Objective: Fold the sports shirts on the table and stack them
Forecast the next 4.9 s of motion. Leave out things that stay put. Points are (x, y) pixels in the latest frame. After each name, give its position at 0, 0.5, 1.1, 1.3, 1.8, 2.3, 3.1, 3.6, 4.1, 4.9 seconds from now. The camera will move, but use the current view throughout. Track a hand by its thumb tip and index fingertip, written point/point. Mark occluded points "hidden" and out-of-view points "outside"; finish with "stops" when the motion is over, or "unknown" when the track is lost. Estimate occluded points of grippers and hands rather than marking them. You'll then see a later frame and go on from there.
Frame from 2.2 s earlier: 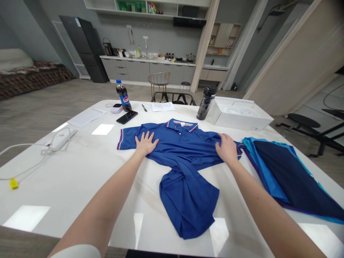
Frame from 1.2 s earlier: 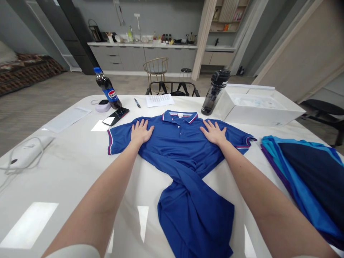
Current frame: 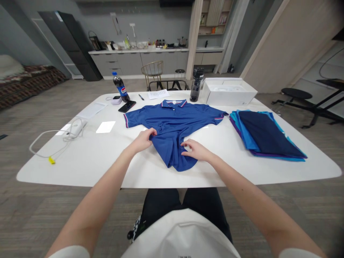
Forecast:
blue polo shirt with striped trim: (174, 128) (176, 131) (178, 140) (178, 141) (178, 145) (177, 144) (177, 142) (177, 135) (178, 136) (177, 140)
left hand: (152, 143)/(160, 137) (145, 150)/(155, 145) (157, 167)/(154, 161) (153, 171)/(147, 170) (155, 170)/(148, 167) (171, 144)/(169, 135) (165, 117)/(162, 114) (165, 108)/(162, 106) (167, 107)/(164, 105) (143, 113)/(137, 112)
right hand: (182, 153)/(181, 146) (206, 149)/(201, 146) (204, 167)/(205, 163) (217, 169)/(220, 171) (207, 160)/(207, 157) (186, 141)/(187, 134) (186, 118)/(188, 114) (183, 107)/(186, 105) (183, 105)/(185, 103) (210, 109)/(212, 110)

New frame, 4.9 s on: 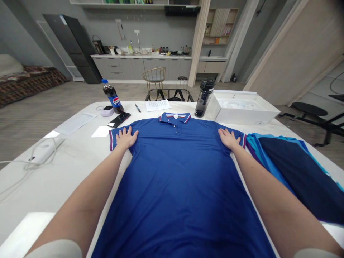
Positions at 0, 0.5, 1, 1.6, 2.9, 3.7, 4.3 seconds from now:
blue polo shirt with striped trim: (177, 168) (178, 164) (179, 159) (178, 165) (181, 185) (180, 183) (179, 175)
left hand: (136, 131)/(129, 128) (169, 128)/(167, 124) (171, 122)/(168, 120) (173, 132)/(170, 126) (164, 256)/(162, 218) (177, 202)/(179, 192) (167, 153)/(164, 143)
right hand: (219, 130)/(221, 129) (185, 129)/(188, 125) (181, 123)/(186, 119) (182, 131)/(184, 127) (211, 233)/(209, 205) (194, 208)/(191, 199) (190, 156)/(190, 147)

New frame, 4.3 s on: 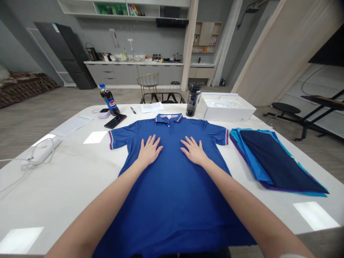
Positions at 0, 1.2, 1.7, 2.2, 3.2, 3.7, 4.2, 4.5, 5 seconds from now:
blue polo shirt with striped trim: (173, 166) (176, 158) (180, 158) (171, 152) (169, 157) (170, 157) (169, 156) (170, 161) (170, 170)
left hand: (161, 147)/(159, 139) (190, 121)/(191, 121) (195, 120)/(194, 120) (177, 111)/(182, 115) (162, 126)/(162, 122) (157, 125)/(158, 122) (170, 130)/(171, 125) (174, 133)/(172, 127) (182, 149)/(186, 149)
right hand: (182, 149)/(182, 141) (216, 128)/(219, 129) (225, 127)/(225, 128) (181, 101)/(181, 104) (189, 115)/(188, 115) (189, 117)/(189, 117) (180, 123)/(181, 120) (178, 129)/(180, 124) (193, 158)/(195, 157)

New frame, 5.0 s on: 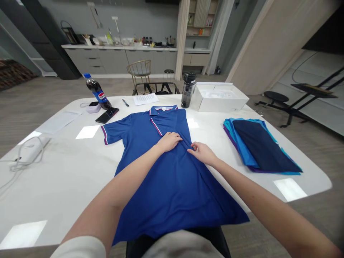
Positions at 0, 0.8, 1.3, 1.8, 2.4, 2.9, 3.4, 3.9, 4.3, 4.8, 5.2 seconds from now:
blue polo shirt with striped trim: (167, 161) (168, 182) (160, 172) (156, 173) (161, 175) (158, 175) (158, 168) (156, 165) (160, 165) (157, 157) (155, 154)
left hand: (178, 141)/(182, 140) (181, 158)/(187, 157) (177, 193)/(183, 192) (179, 217)/(185, 215) (177, 212)/(185, 212) (177, 216)/(186, 215) (184, 216)/(183, 208) (160, 189)/(161, 189) (156, 143)/(158, 140) (141, 130)/(143, 130) (108, 129)/(105, 127)
right hand: (189, 149)/(191, 148) (213, 223)/(211, 204) (196, 215)/(195, 210) (207, 236)/(206, 233) (222, 244)/(222, 245) (220, 243)/(218, 241) (172, 164)/(176, 161) (168, 155)/(171, 155) (169, 131)/(169, 131) (168, 129)/(170, 128) (136, 121)/(134, 119)

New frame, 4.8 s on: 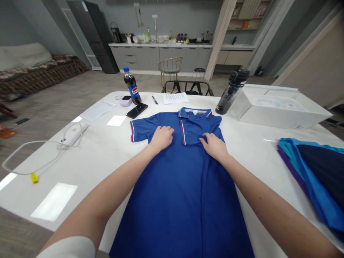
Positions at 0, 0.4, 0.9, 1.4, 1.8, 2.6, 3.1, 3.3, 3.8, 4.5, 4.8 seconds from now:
blue polo shirt with striped trim: (182, 168) (179, 163) (177, 162) (192, 165) (191, 170) (195, 166) (195, 173) (195, 174) (200, 180) (202, 206) (205, 198)
left hand: (169, 134)/(170, 134) (136, 125)/(133, 123) (135, 124)/(134, 123) (193, 106)/(192, 100) (188, 120)/(189, 114) (191, 121)/(191, 116) (193, 133)/(193, 127) (191, 144)/(192, 139) (175, 194)/(168, 189) outside outside
right hand: (200, 138)/(202, 136) (164, 122)/(162, 120) (161, 116)/(160, 116) unknown

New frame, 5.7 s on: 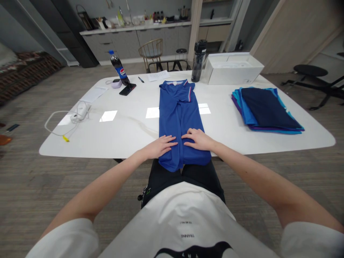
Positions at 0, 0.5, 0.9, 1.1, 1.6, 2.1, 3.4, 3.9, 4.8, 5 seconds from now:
blue polo shirt with striped trim: (180, 122) (181, 122) (181, 119) (180, 108) (178, 110) (179, 110) (180, 101) stops
left hand: (171, 149)/(178, 145) (159, 157)/(169, 161) (168, 144)/(169, 144) (166, 114)/(168, 115) (162, 111)/(162, 110) (163, 101)/(160, 107) (166, 88)/(165, 85) (164, 84)/(159, 79) (165, 81)/(161, 78) (167, 81)/(164, 77)
right hand: (185, 143)/(182, 138) (210, 153)/(206, 155) (205, 136)/(204, 137) (201, 111)/(202, 112) (193, 112)/(193, 111) (197, 107)/(199, 109) (198, 91)/(197, 94) (190, 81)/(192, 82) (191, 81)/(194, 82) (190, 82)/(191, 80)

